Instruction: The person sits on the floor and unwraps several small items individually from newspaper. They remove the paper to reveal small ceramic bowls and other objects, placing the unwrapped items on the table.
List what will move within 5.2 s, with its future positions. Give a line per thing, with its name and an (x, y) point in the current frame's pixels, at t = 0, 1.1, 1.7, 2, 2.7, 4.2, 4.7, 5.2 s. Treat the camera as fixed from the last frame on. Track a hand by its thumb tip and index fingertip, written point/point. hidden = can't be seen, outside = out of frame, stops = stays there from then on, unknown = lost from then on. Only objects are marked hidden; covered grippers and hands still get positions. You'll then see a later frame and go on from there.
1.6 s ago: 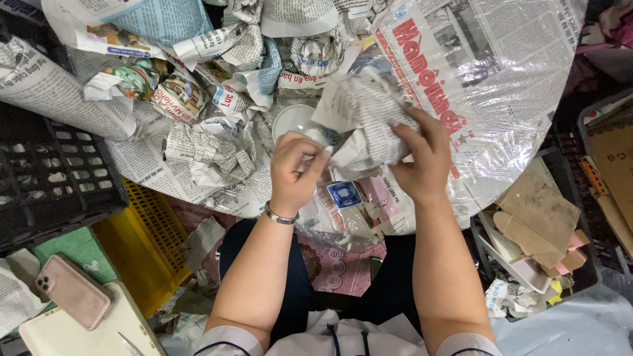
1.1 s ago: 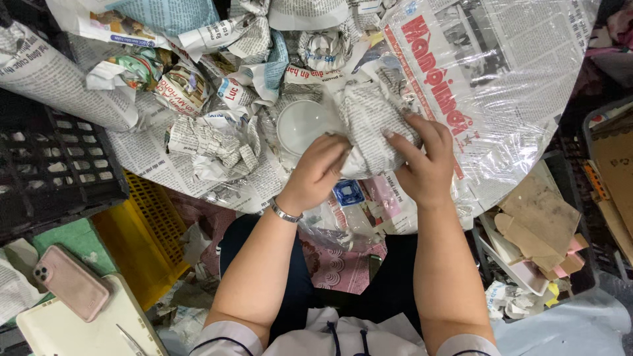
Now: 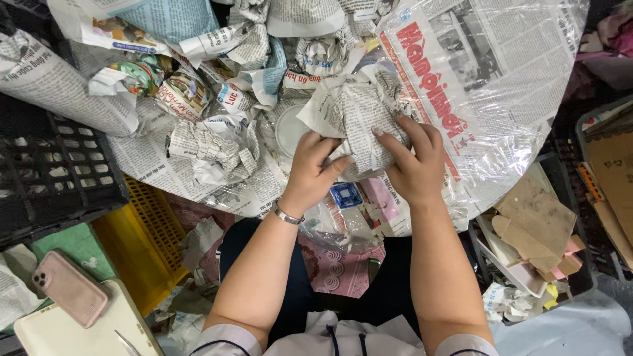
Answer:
newspaper sheet with blue headlines: (358, 119) (355, 123) (362, 130) (369, 122) (354, 110) (397, 100) (362, 133) (376, 131)
left hand: (352, 160)/(344, 141) (341, 155)/(337, 149) (307, 154)/(308, 127) (309, 146)/(328, 119) (352, 155)/(334, 117) (314, 159)/(317, 131) (349, 181)/(336, 129) (341, 155)/(333, 123)
right hand: (398, 154)/(381, 132) (395, 155)/(379, 133) (374, 160)/(392, 122) (392, 162)/(395, 125) (374, 177)/(375, 125) (448, 122)/(461, 106) (379, 159)/(398, 117) (397, 140)/(398, 127)

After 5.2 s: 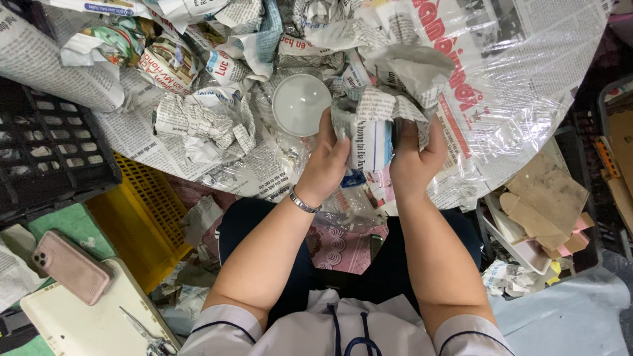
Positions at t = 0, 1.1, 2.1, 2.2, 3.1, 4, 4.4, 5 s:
newspaper sheet with blue headlines: (388, 109) (435, 103) (489, 153) (501, 158) hidden (452, 183) (387, 195) (378, 150)
small pink ceramic cup: hidden (364, 153) (360, 145) (363, 151) (305, 89) (297, 100) (297, 94) (297, 94)
left hand: (348, 136)/(340, 100) (354, 151)/(344, 104) (368, 148)/(366, 106) (365, 147)/(368, 107) (331, 105)/(289, 77) (316, 114)/(279, 89) (358, 209)/(365, 151) (328, 145)/(337, 128)
right hand: (410, 119)/(413, 105) (462, 116)/(474, 99) (540, 187)/(547, 175) (557, 191)/(568, 178) unknown

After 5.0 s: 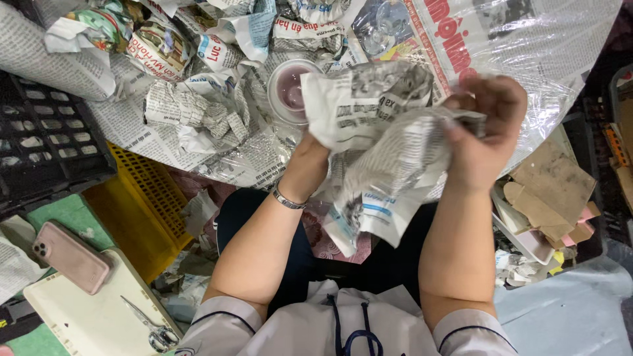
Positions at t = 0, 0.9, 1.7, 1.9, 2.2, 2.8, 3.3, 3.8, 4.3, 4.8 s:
newspaper sheet with blue headlines: (388, 148) (432, 156) (445, 169) (446, 164) (417, 153) (434, 214) (427, 307) (421, 284) stops
left hand: (336, 142)/(345, 125) (367, 166)/(381, 150) (434, 239)/(418, 186) (412, 215)/(415, 195) (369, 191)/(380, 170) (389, 220)/(386, 172) (394, 293)/(394, 289) (371, 295)/(408, 293) (379, 293)/(388, 290) (370, 292)/(388, 293)
right hand: (440, 128)/(480, 101) (474, 90)/(481, 83) (474, 86)/(489, 97) (478, 81)/(545, 61) (455, 122)/(535, 83) (474, 216)/(531, 173) (457, 310)/(454, 324) (456, 302)/(439, 289) (460, 310)/(455, 307) (456, 310)/(447, 304)

